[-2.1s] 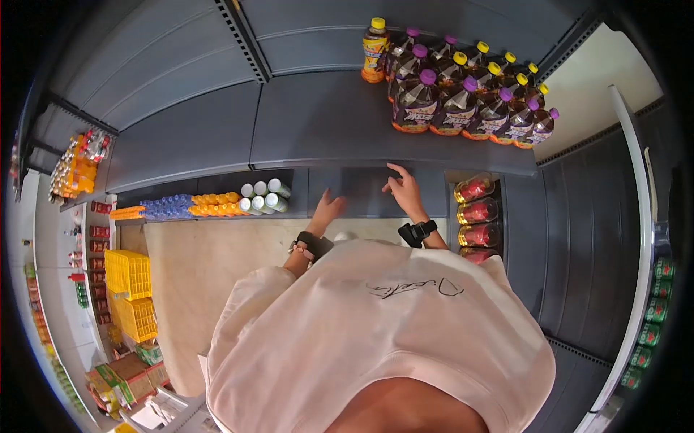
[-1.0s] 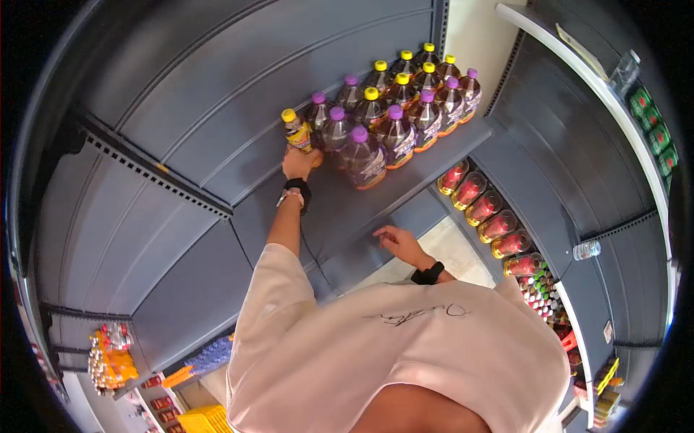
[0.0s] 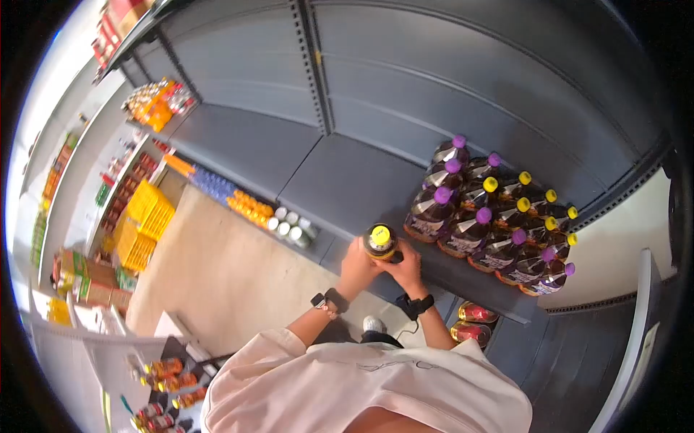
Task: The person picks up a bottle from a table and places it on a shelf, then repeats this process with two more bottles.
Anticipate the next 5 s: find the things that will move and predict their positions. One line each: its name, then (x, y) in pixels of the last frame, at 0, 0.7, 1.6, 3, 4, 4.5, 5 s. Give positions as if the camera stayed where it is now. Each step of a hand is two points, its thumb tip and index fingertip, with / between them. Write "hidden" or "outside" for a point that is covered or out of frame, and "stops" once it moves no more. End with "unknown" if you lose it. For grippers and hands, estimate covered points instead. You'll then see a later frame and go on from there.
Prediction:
small yellow-capped iced tea bottle: (381, 244) (277, 373) outside (197, 425) (206, 423) stops
left hand: (387, 262)/(372, 239) (303, 384)/(280, 370) outside (204, 426)/(193, 416) (258, 420)/(259, 415) (281, 415)/(274, 408) (316, 404)/(316, 400)
right hand: (376, 260)/(389, 241) (296, 384)/(292, 364) outside (223, 421)/(220, 412) outside (378, 427)/(380, 424) (388, 421)/(389, 420)

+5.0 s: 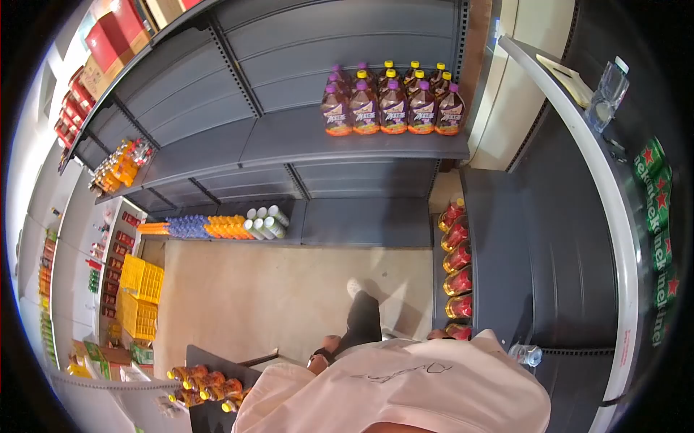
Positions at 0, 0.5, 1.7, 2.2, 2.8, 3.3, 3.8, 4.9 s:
large purple-capped iced tea bottle: (364, 109) (364, 109) (368, 128) (371, 138) stops
left hand: (341, 338)/(340, 338) (338, 241)/(338, 240) (367, 102)/(363, 100) (374, 108)/(370, 106) stops
right hand: (427, 339)/(429, 339) (396, 242)/(397, 239) (367, 132)/(377, 106) (366, 147)/(379, 125) (370, 144)/(377, 120) stops

